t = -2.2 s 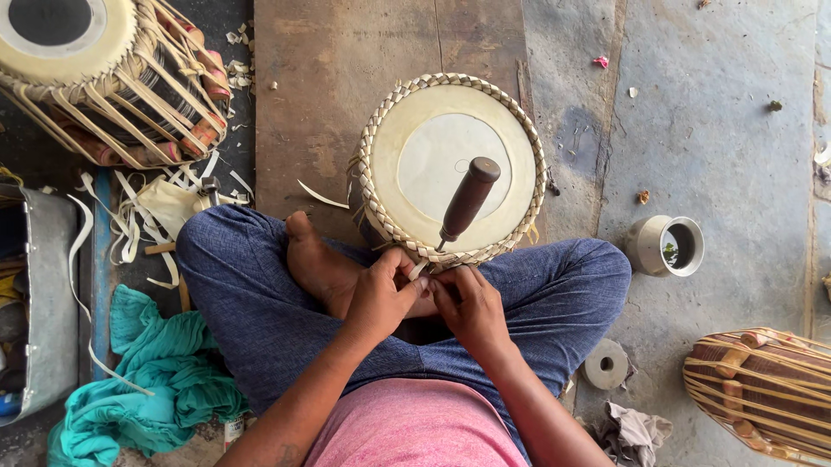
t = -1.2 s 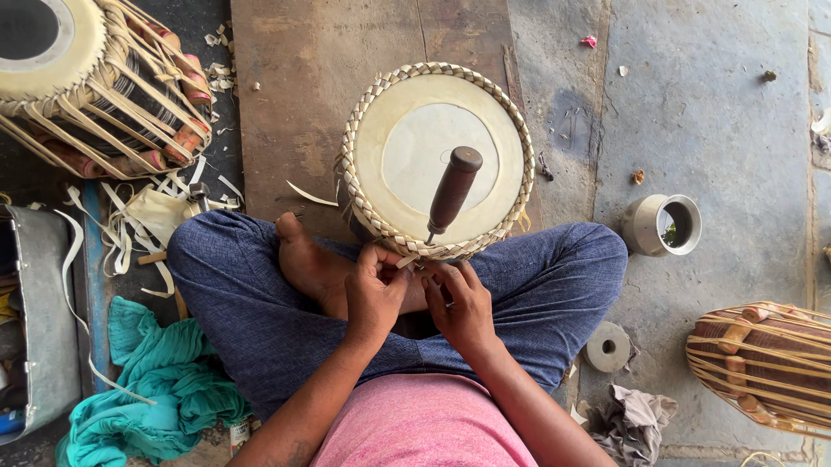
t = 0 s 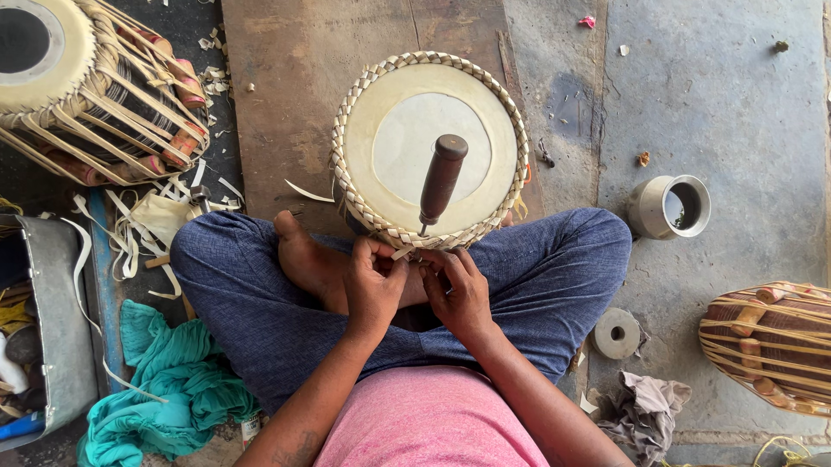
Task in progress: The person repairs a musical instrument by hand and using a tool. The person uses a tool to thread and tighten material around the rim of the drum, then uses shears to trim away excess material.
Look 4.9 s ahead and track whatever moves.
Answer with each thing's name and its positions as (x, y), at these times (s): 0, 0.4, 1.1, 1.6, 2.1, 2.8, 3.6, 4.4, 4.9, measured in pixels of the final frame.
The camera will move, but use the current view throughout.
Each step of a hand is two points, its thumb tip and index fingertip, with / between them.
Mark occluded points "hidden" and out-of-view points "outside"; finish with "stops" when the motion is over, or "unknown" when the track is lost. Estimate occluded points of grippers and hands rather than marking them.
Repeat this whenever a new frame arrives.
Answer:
drum with plain cream head and braided rim: (430, 150) (430, 150) (430, 150) (430, 150) (430, 150) (430, 150) (443, 165) (434, 147) (427, 145)
wooden-handled awl: (439, 184) (439, 184) (439, 184) (439, 184) (439, 184) (439, 184) (528, 168) (494, 194) (532, 191)
left hand: (407, 255)/(392, 251) (406, 255)/(391, 251) (411, 255)/(393, 251) (408, 253)/(389, 249) (411, 253)/(396, 251) (407, 261)/(388, 249) (486, 114)/(443, 53) (447, 238)/(429, 234) (449, 229)/(436, 206)
right hand: (423, 269)/(425, 251) (422, 268)/(424, 252) (422, 269)/(423, 250) (420, 268)/(421, 250) (419, 261)/(423, 250) (431, 260)/(436, 256) (589, 102)/(595, 62) (491, 168)/(472, 153) (533, 189)/(552, 136)

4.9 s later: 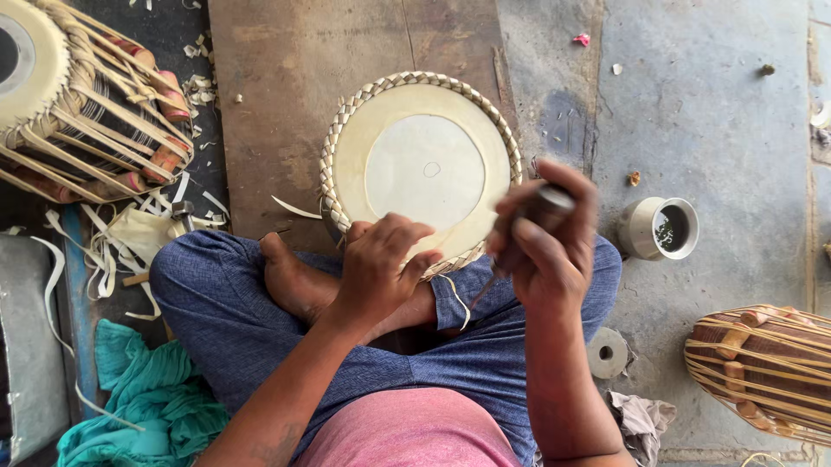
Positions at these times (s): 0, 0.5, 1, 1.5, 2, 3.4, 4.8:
wooden-handled awl: (526, 233) (529, 271) (508, 322) (510, 334) (484, 330) (483, 338) (446, 323)
left hand: (442, 257)/(429, 234) (446, 284)/(428, 259) (445, 280)/(425, 256) (440, 278)/(426, 261) (444, 273)/(433, 257) (441, 267)/(441, 260) (432, 248)/(428, 247)
right hand: (527, 227)/(547, 172) (550, 286)/(579, 244) (496, 359)/(510, 337) (510, 370)/(504, 329) (508, 342)/(476, 305) (484, 311)/(488, 289) (428, 330)/(429, 305)

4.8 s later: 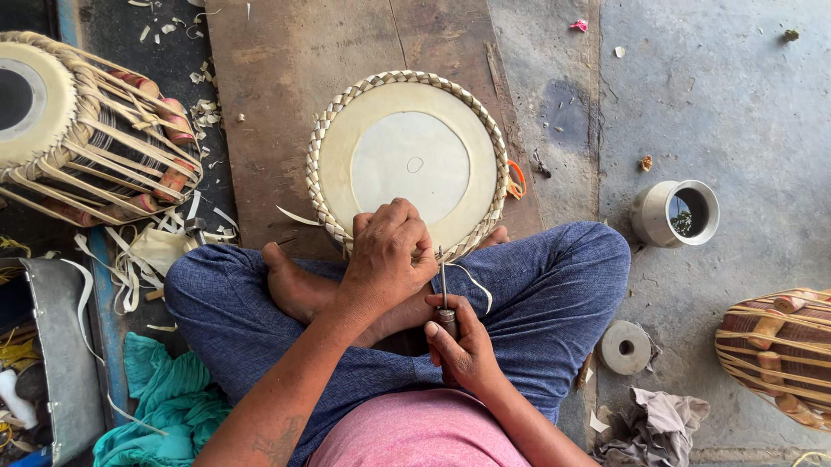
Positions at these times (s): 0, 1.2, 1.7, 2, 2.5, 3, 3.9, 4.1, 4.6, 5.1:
drum with plain cream head and braided rim: (406, 169) (404, 169) (398, 168) (399, 171) (406, 172) (404, 167) (380, 156) (379, 184) (373, 177) (374, 172)
wooden-handled awl: (447, 319) (450, 329) (450, 329) (478, 315) (464, 284) (473, 283) (532, 307) (539, 292) (484, 269) (475, 252)
left hand: (424, 245)/(419, 244) (430, 268)/(424, 231) (435, 272)/(425, 241) (432, 270)/(426, 241) (428, 275)/(422, 256) (430, 278)/(420, 254) (386, 197)/(371, 179) (369, 178)/(353, 159) (392, 156)/(379, 165) (394, 164)/(379, 167)
right hand: (429, 327)/(430, 302) (454, 255)/(459, 244) (457, 264)/(468, 257) (467, 333)/(470, 320) (437, 277)/(439, 284) (443, 285)/(458, 269) (523, 311)/(528, 277) (530, 300)/(537, 263) (477, 288)/(487, 255) (469, 270)/(478, 230)

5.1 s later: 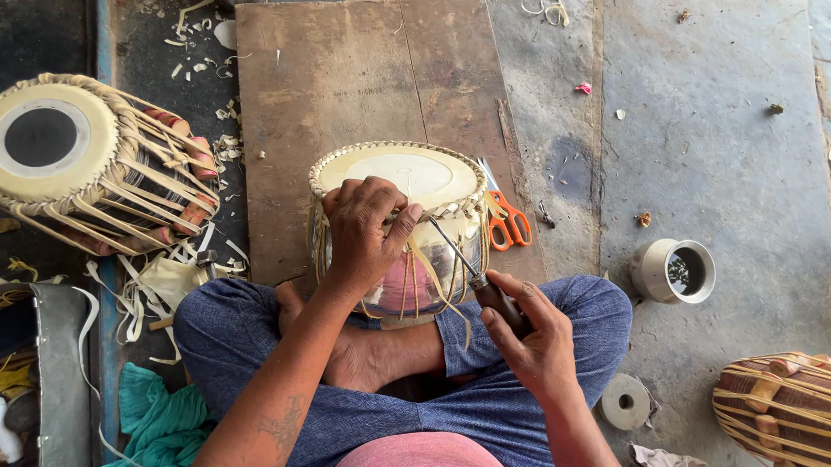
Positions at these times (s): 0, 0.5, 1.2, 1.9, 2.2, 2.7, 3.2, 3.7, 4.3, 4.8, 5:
wooden-handled awl: (491, 294) (491, 290) (489, 265) (439, 289) (439, 301) (457, 333) (457, 333) (457, 333) (461, 332) (452, 329) (452, 334)
left hand: (419, 209)/(404, 211) (421, 206)/(406, 210) (425, 211)/(407, 219) (410, 207)/(394, 214) (420, 225)/(410, 219) (439, 279)/(444, 265) (439, 283)/(436, 272) (424, 272)/(416, 265) (422, 268)/(412, 267) (432, 269)/(421, 269) (431, 269)/(420, 267)
right hand: (484, 312)/(493, 274) (487, 308)/(493, 270) (491, 278)/(485, 243) (422, 304)/(441, 272) (429, 326)/(441, 276) (460, 278)/(461, 281) (451, 283)/(457, 278) (471, 292)/(479, 289) (459, 347)/(473, 322) (445, 346)/(462, 316) (474, 293)/(468, 276)

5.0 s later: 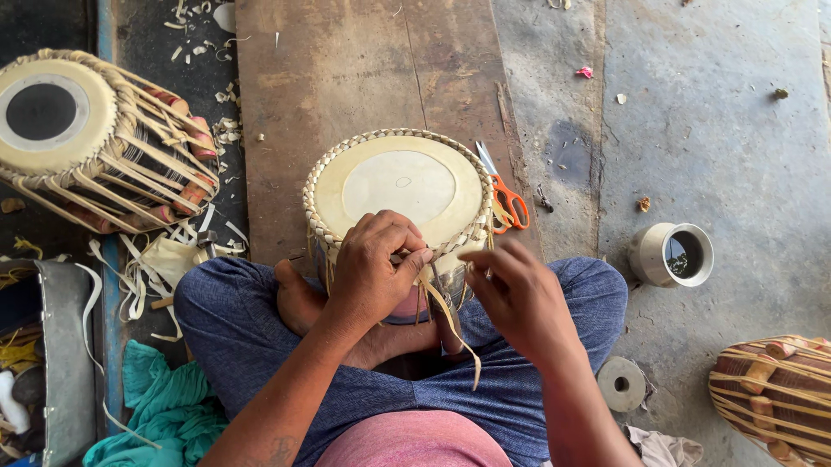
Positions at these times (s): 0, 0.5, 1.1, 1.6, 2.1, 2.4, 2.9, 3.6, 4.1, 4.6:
drum with plain cream head and braided rim: (399, 204) (399, 200) (409, 198) (414, 201) (412, 204) (418, 199) (411, 207) (408, 215) (432, 214) (438, 212)
wooden-handled awl: (448, 322) (448, 322) (456, 298) (511, 301) (471, 276) (473, 287) (552, 308) (497, 194) (544, 211) (537, 286)
left hand: (428, 255)/(417, 254) (429, 266)/(423, 243) (429, 228)/(424, 203) (434, 250)/(436, 223) (440, 258)/(443, 240) (441, 262)/(437, 241) (444, 269)/(435, 245) (418, 274)/(411, 201) (378, 187)/(338, 145) (349, 206)/(346, 155)
right hand: (470, 280)/(466, 263) (456, 265)/(462, 257) (449, 310)/(434, 258) (484, 294)/(495, 293) (454, 268)/(470, 270) (456, 292)/(472, 287) (551, 297)/(552, 305) (459, 198)/(468, 211) (514, 211)/(517, 217) (501, 274)/(521, 260)

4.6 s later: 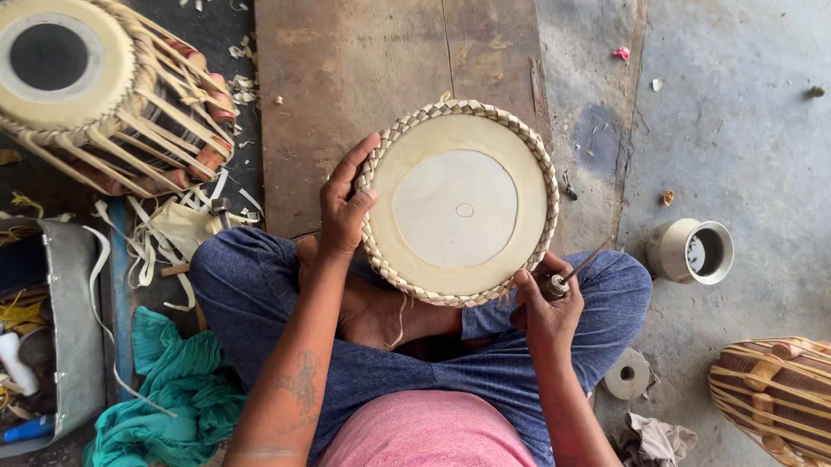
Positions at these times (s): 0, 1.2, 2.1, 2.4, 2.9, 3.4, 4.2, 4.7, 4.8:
drum with plain cream head and braided rim: (457, 202) (455, 191) (470, 152) (480, 159) (466, 193) stops
wooden-handled awl: (558, 284) (574, 260) hidden hidden hidden hidden hidden hidden hidden
orange-handled scissors: (566, 197) (566, 197) hidden hidden (660, 206) (507, 369) (501, 348) (502, 341) (500, 339)
left hand: (370, 191)/(370, 137) (370, 177)/(374, 128) (386, 154)/(381, 114) (385, 147)/(376, 110) (428, 286)/(411, 280) (432, 265)/(433, 274) (448, 267)/(447, 273) (449, 267)/(434, 257) (446, 268)/(430, 259)
right hand: (519, 270)/(538, 257) (564, 236)/(564, 224) (534, 203)/(539, 204) (546, 201)/(549, 202) (657, 249)/(621, 213) (538, 401)/(519, 359) (527, 382)/(533, 360) (527, 373)/(538, 347) (524, 371)/(537, 344)

